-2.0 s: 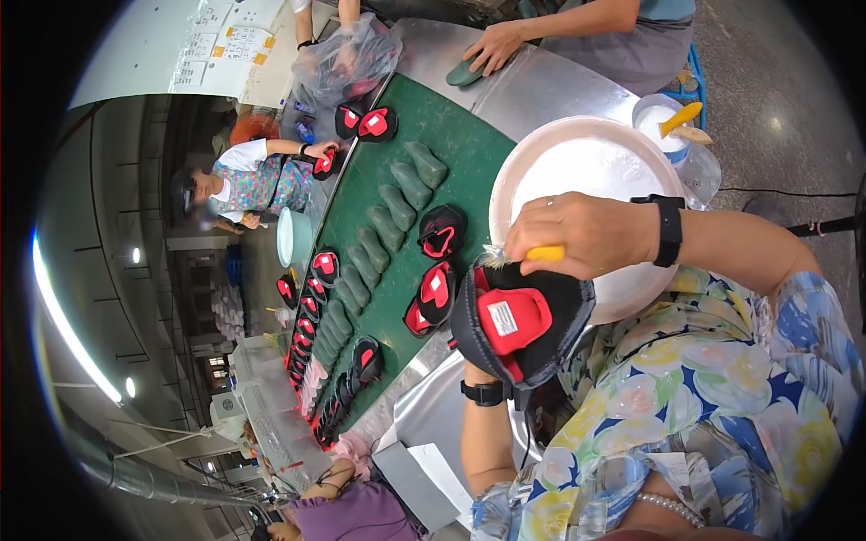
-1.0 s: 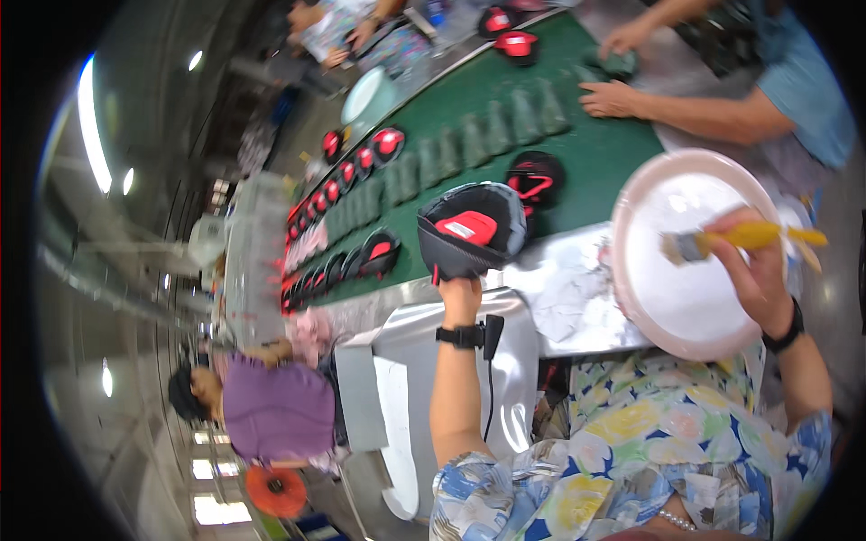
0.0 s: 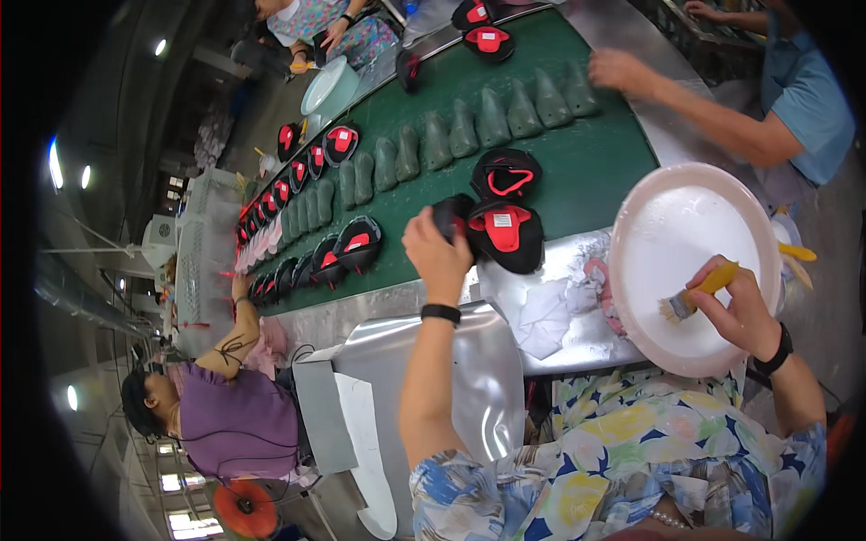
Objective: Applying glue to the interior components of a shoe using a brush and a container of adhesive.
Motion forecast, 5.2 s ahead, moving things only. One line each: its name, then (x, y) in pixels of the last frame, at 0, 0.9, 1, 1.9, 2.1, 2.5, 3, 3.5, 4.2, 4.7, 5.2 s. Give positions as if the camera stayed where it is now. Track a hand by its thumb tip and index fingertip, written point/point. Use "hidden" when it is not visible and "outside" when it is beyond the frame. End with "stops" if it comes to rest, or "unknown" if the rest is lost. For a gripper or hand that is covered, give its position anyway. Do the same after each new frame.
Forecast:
yellow-handled glue brush: (701, 291) (684, 300) (696, 292) (741, 225) (730, 246) (756, 245) (718, 253) (718, 280) (738, 254) (726, 254) (709, 298)
black and red shoe upper: (455, 220) (477, 232) (473, 223) (645, 247) (660, 245) (629, 281) (634, 321) (613, 311) (443, 217) (373, 236) (357, 258)
black and red shoe upper: (506, 176) (506, 176) (506, 176) (506, 176) (506, 176) (506, 176) (506, 176) (506, 176) (506, 176) (506, 176) (464, 177)
left hand: (457, 229)/(426, 207) (456, 228)/(449, 214) (443, 228)/(434, 214) (598, 268)/(582, 219) (609, 271)/(591, 226) (562, 253)/(586, 233) (588, 285)/(609, 266) (564, 272)/(577, 244) (431, 239)/(433, 222) (366, 268)/(360, 270) (449, 171)/(448, 157)
right hand: (694, 299)/(699, 289) (685, 314)/(689, 301) (691, 307)/(696, 295) (737, 228)/(738, 228) (730, 241)/(719, 247) (749, 263)/(747, 245) (709, 280)/(714, 261) (711, 299)/(717, 282) (733, 264)/(737, 252) (722, 255)/(723, 249) (704, 311)/(711, 301)

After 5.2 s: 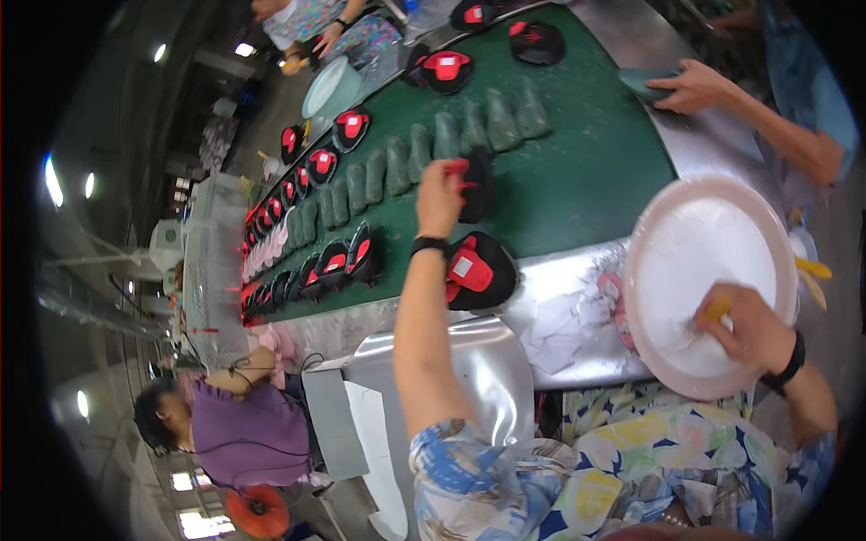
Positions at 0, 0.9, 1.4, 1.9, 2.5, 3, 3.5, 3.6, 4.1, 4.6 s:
yellow-handled glue brush: (709, 316) (753, 257) (741, 287) (722, 366) (742, 276) (749, 297) (739, 326) (718, 333) (731, 258) (750, 277)
black and red shoe upper: (468, 185) (629, 269) (664, 283) (661, 377) (663, 343) (641, 311) (636, 280) (632, 281) (626, 309) (383, 243)
left hand: (454, 180)/(452, 165) (612, 289)/(564, 238) (623, 271)/(596, 230) (633, 324)/(642, 292) (610, 295)/(617, 260) (593, 279)/(592, 238) (585, 283)/(551, 225) (579, 282)/(550, 225) (557, 271)/(566, 240) (391, 250)/(385, 241)
right hand: (703, 330)/(710, 320) (749, 262)/(749, 261) (739, 295)/(728, 289) (715, 372)/(727, 357) (735, 303)/(741, 288) (737, 313)/(749, 294) (722, 348)/(734, 326) (710, 348)/(721, 329) (721, 278)/(731, 264) (751, 276)/(754, 265)

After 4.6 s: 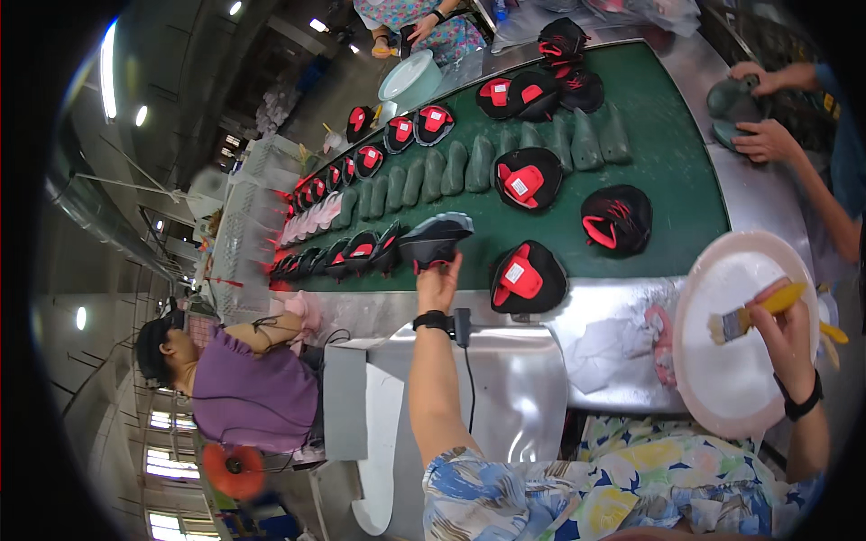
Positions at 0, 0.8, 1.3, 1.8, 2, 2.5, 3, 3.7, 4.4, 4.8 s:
yellow-handled glue brush: (755, 312) (751, 343) (775, 321) (808, 291) (787, 303) (798, 336) (752, 358) (766, 337) (741, 394) (752, 324)
black and red shoe upper: (436, 239) (398, 239) stops
black and red shoe upper: (526, 277) (581, 315) (565, 287) (665, 291) (678, 286) (642, 324) (653, 359) (643, 367) (587, 291) (446, 243)
left hand: (437, 250)/(433, 240) (575, 346)/(575, 324) (547, 280)/(549, 247) (648, 310)/(651, 260) (654, 317)/(674, 287) (627, 291)/(644, 276) (653, 357)/(667, 347) (638, 334)/(645, 312) (575, 320)/(568, 288) (437, 265)/(425, 255)
right hand: (755, 312)/(759, 303) (742, 356)/(749, 350) (766, 333)/(773, 322) (800, 303)/(803, 291) (785, 307)/(781, 306) (789, 353)/(793, 334) (744, 370)/(751, 352) (758, 357)/(768, 340) (736, 396)/(744, 384) (749, 328)/(753, 320)

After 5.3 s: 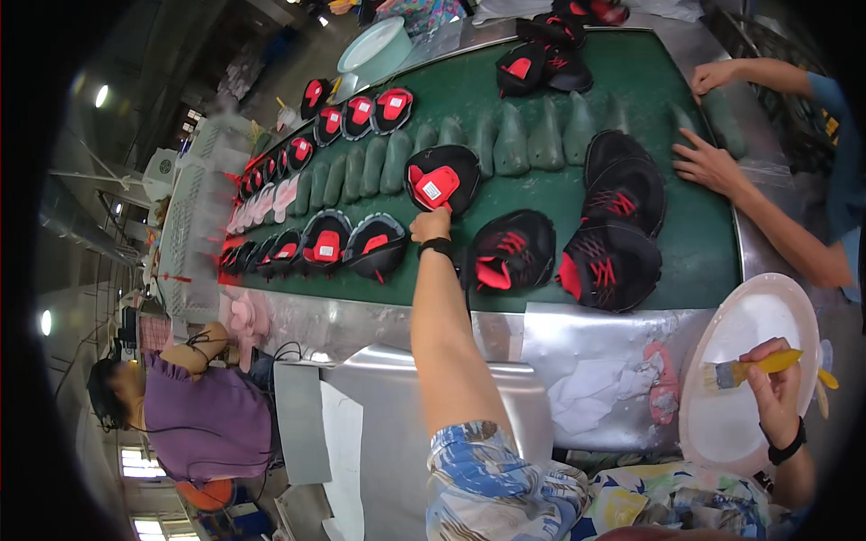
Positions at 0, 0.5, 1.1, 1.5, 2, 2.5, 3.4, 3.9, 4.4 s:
yellow-handled glue brush: (751, 368) (756, 403) (806, 375) (804, 378) (819, 403) (795, 385) (804, 412) (800, 370) (786, 360)
black and red shoe upper: (441, 180) (565, 344) (771, 466) (817, 452) (802, 462) (775, 473) (774, 406) (493, 254) (400, 244)
left hand: (429, 210)/(407, 217) (522, 351)/(535, 315) (579, 334)/(568, 276) (681, 364)/(682, 316) (671, 353)/(688, 326) (681, 394)/(688, 356) (701, 365)/(678, 297) (468, 271)/(457, 249) (422, 270)/(419, 249)
right hand: (750, 373)/(754, 361) (754, 407)/(757, 401) (795, 392)/(801, 378) (802, 385)/(799, 378) (811, 417)/(818, 401) (782, 409)/(787, 393) (795, 429)/(800, 413) (803, 371)/(804, 364) (791, 358)/(790, 350)

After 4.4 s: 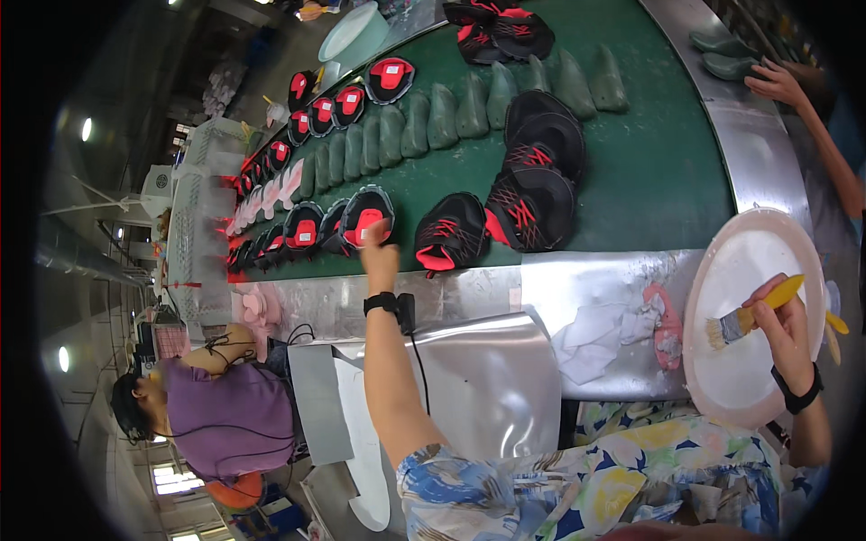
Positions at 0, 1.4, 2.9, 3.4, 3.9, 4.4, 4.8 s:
yellow-handled glue brush: (754, 310) (794, 316) (792, 359) (811, 345) (785, 303) (755, 354) (831, 315)
black and red shoe upper: (452, 233) (696, 269) (669, 360) (568, 262) (395, 215) stops
black and red shoe upper: (544, 149) (544, 149) (544, 149) (544, 149) (544, 149) (533, 155) (642, 217)
left hand: (394, 241)/(389, 223) (678, 288)/(665, 229) (676, 336)/(682, 295) (540, 264)/(530, 236) (383, 244)/(363, 240) (556, 159)/(563, 139) (616, 189)/(607, 153)
right hand: (759, 307)/(757, 298) (793, 325)/(784, 317) (785, 368)/(794, 356) (797, 355)/(809, 343) (779, 311)/(783, 297) (751, 368)/(756, 355) (823, 329)/(827, 320)

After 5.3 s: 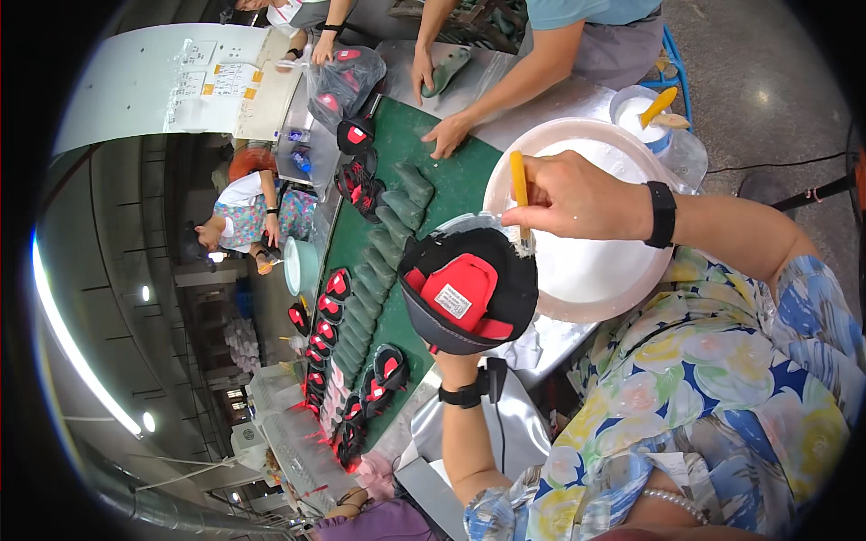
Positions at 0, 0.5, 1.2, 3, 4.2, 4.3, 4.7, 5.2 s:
yellow-handled glue brush: (521, 200) (532, 224) (508, 252) (574, 212) (558, 168) (517, 186) (518, 172) (539, 205)
black and red shoe upper: (468, 287) (456, 280) (520, 315) (388, 358) stops
black and red shoe upper: (397, 282) (397, 282) (397, 282) (397, 282) (445, 302) (464, 309) (462, 282) (452, 273)
left hand: (477, 311)/(440, 289) (447, 304)/(415, 286) (499, 312)/(521, 286) (398, 321)/(394, 326) (418, 308)/(407, 284) (430, 318)/(420, 292) (490, 298)/(443, 280) (444, 284)/(406, 276)
right hand: (510, 225)/(528, 203) (520, 236)/(525, 227) (514, 274)/(512, 256) (576, 214)/(569, 207) (558, 194)/(558, 176) (519, 211)/(516, 188) (510, 193)/(530, 171) (524, 221)/(536, 214)

